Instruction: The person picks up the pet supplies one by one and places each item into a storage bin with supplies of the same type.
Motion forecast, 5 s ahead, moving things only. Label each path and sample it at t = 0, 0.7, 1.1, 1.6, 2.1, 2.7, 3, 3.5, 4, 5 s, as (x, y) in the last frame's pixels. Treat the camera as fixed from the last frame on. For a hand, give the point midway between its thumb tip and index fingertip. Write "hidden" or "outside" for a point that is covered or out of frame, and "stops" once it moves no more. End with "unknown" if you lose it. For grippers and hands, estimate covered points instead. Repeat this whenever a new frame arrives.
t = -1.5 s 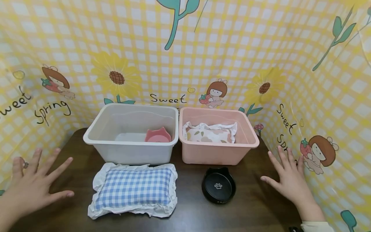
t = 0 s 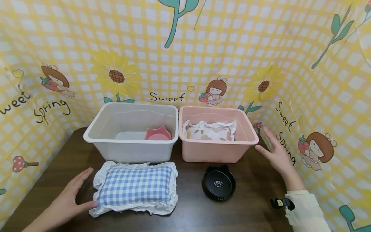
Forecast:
blue gingham pillow with white ruffle: (137, 186) (137, 186) (137, 186) (140, 187) (140, 182) (145, 180) (150, 177) (158, 159) (166, 137) (189, 116)
left hand: (91, 183) (102, 189) (104, 191) (105, 189) (104, 187) (103, 183) (107, 177) (112, 157) (121, 135) (152, 111)
right hand: (252, 136) (243, 135) stops

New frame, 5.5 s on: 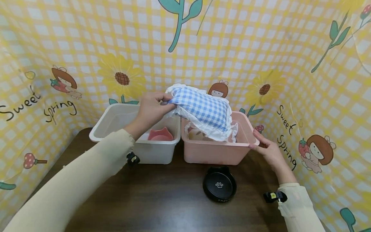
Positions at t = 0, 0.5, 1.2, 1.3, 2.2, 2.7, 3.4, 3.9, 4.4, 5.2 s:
blue gingham pillow with white ruffle: (202, 110) (211, 111) (222, 123) (223, 124) (216, 130) stops
left hand: (169, 104) (184, 105) (200, 121) (201, 122) (195, 130) (189, 127) (187, 131) (191, 141) (196, 155) (203, 168)

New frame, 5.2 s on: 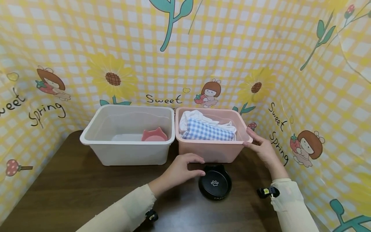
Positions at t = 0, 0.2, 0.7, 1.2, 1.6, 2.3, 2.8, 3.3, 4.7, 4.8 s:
black paw-print pet bowl: (215, 183) (215, 183) (215, 183) (215, 183) (215, 183) (208, 187) (203, 178) (199, 177) (169, 151) (166, 149)
left hand: (198, 167) (199, 167) (200, 165) (201, 169) (201, 168) (201, 167) (199, 160) (195, 159) (166, 135) (164, 132)

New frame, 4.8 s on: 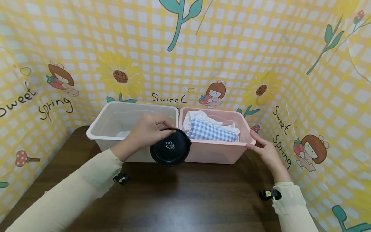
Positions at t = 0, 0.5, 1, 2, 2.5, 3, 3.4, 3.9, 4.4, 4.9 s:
black paw-print pet bowl: (170, 146) (157, 132) (136, 120) (128, 128) (127, 130) (127, 132) stops
left hand: (168, 130) (154, 115) (132, 103) (126, 116) (125, 118) (124, 120) (123, 122) (125, 117) (120, 116) (108, 127)

